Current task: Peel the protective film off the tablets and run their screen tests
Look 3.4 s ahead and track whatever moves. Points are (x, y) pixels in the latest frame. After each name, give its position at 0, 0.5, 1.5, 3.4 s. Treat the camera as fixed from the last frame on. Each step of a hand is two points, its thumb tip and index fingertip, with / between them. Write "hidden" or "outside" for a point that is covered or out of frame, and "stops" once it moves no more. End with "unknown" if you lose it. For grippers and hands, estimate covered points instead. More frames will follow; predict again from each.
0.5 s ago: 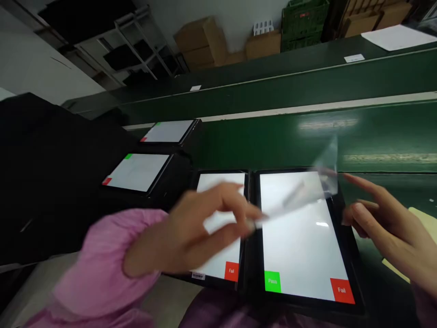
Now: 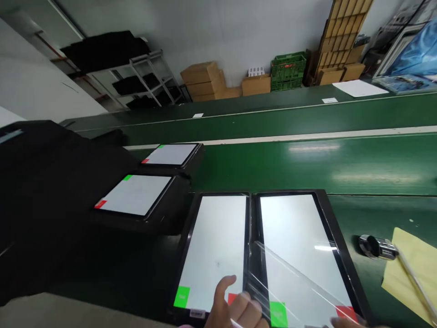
clear protective film: (304, 292) outside (298, 302) (297, 260)
clear protective film: (215, 251) (215, 251) (215, 251) (170, 217)

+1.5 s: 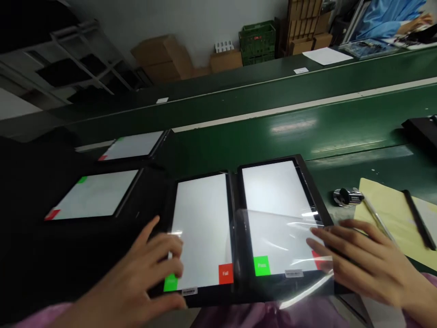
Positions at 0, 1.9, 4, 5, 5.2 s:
clear protective film: (283, 255) (276, 208) stops
clear protective film: (201, 231) (114, 210) (176, 262) (184, 233) (184, 233)
left hand: (188, 267)/(177, 270) (50, 272)/(60, 276) (136, 259)/(155, 260) (161, 293)/(158, 258) (167, 288)/(171, 250)
right hand: (329, 253)/(306, 239) (203, 184)/(220, 167) (231, 292)/(214, 292) (288, 271)/(281, 252) (288, 272)/(276, 247)

